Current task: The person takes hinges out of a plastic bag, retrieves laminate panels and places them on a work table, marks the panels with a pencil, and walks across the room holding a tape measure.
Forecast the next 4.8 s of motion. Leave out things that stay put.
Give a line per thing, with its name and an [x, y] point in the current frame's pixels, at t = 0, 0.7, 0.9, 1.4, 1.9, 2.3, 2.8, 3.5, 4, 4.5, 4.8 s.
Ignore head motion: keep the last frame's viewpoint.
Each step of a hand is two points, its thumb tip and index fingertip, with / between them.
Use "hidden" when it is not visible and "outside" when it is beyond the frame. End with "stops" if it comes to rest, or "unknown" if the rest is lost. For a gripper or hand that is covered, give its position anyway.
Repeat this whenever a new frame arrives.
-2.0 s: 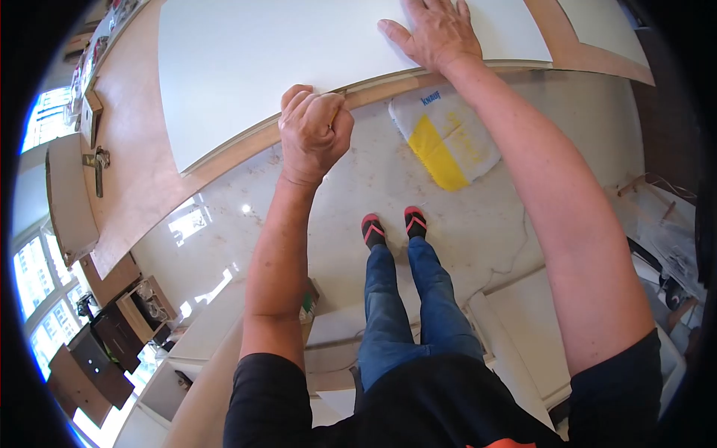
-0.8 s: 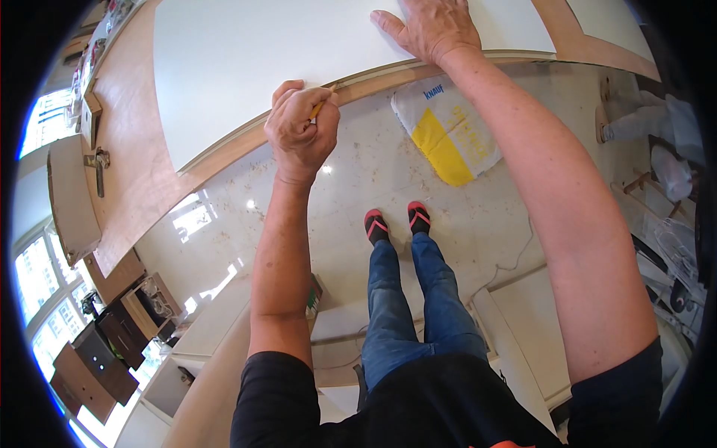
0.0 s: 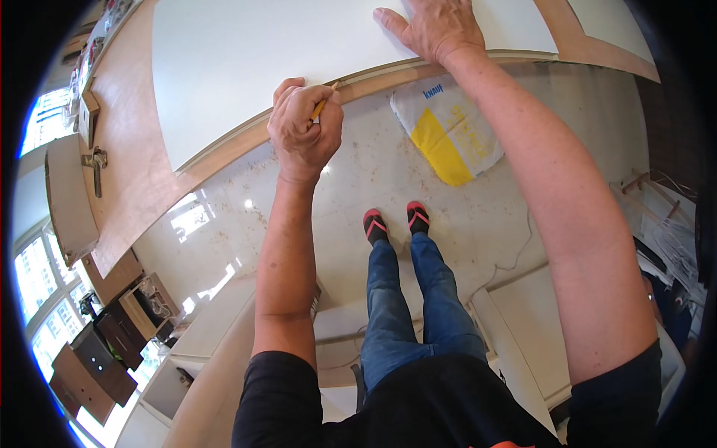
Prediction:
yellow pencil: [320, 105] [321, 107] [322, 107] [325, 106] [269, 215] hidden hidden hidden hidden hidden hidden
thick white panel: [325, 21] [325, 21] [325, 21] [325, 21] [325, 21] [325, 21] [325, 21] [325, 21] [330, 14] outside outside
left hand: [332, 91]/[332, 95] [334, 92]/[332, 96] [335, 91]/[333, 96] [334, 93]/[335, 95] [289, 186]/[288, 173] [229, 225]/[203, 216] [175, 120]/[160, 131] [185, 116]/[182, 133] [202, 140]/[196, 145] [134, 128]/[141, 144] [94, 123]/[102, 140]

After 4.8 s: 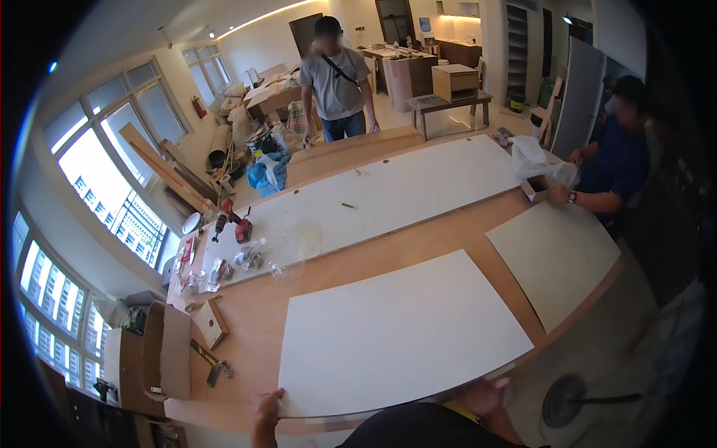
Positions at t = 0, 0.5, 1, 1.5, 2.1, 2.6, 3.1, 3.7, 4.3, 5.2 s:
thick white panel: [398, 334] [401, 336] [389, 299] [384, 268] [372, 271] [387, 292] [388, 286] [378, 269] stops
thin cream laminate sheet: hidden [493, 377] [369, 387] [375, 367] [386, 400] outside outside outside [354, 373] [381, 330]
left hand: [281, 390]/[282, 398] [282, 400]/[292, 401] [312, 412]/[305, 409] [315, 406]/[317, 407] outside outside unknown
right hand: [506, 376]/[473, 362] [453, 377]/[447, 363] [408, 346]/[408, 333] [399, 294]/[397, 284] [422, 300]/[417, 295] [440, 353]/[436, 347] [438, 362]/[434, 359] outside [507, 348]/[496, 355] [477, 328]/[495, 325]

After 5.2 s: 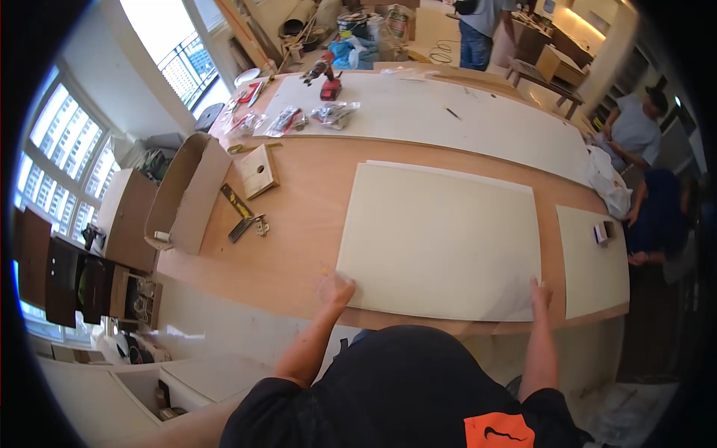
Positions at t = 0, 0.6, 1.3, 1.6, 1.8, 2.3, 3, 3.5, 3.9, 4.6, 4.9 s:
left hand: [348, 282]/[332, 277] [353, 284]/[338, 279] [356, 289]/[344, 282] [352, 288]/[341, 283] [347, 289]/[335, 286] [358, 290]/[341, 283] [349, 286]/[345, 284] [341, 288]/[342, 284] [340, 288]/[343, 287] [339, 285]/[340, 289] [343, 286]/[345, 284]
right hand: [533, 278]/[542, 285] [448, 279]/[461, 263] [449, 289]/[460, 269] [455, 277]/[465, 264] [472, 266]/[483, 254] [470, 296]/[482, 279] stops

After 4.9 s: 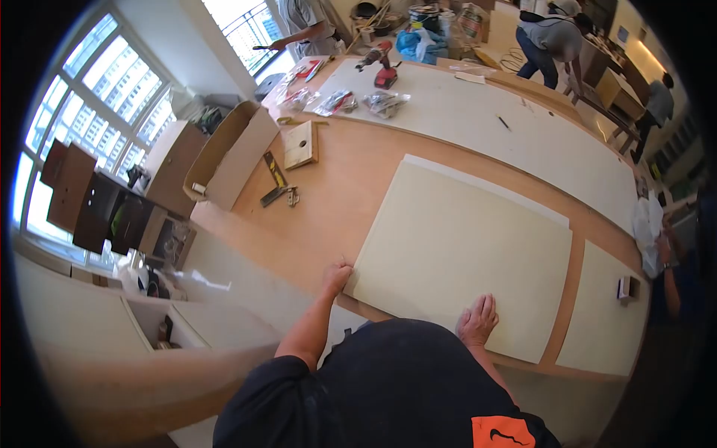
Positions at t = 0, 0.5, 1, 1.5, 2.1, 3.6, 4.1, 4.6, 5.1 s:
yellow pencil: hidden hidden hidden hidden hidden hidden [522, 420] [562, 427] [604, 411]
tape measure with yellow blade: [285, 121] [285, 121] [285, 121] [288, 123] [289, 119] outside outside outside [573, 441]
left hand: [350, 270]/[353, 269] [342, 253]/[344, 254] [285, 140]/[285, 138] [294, 127]/[291, 120] [288, 122]/[290, 118] [443, 405]/[448, 403] [509, 437]/[512, 432] outside/[550, 442] [599, 418]/[599, 417]
right hand: [468, 311]/[485, 297] [466, 308]/[483, 296] [401, 317]/[422, 311] [385, 351]/[406, 358] [381, 348]/[400, 351] outside/[422, 447] outside outside [581, 432]/[577, 435]

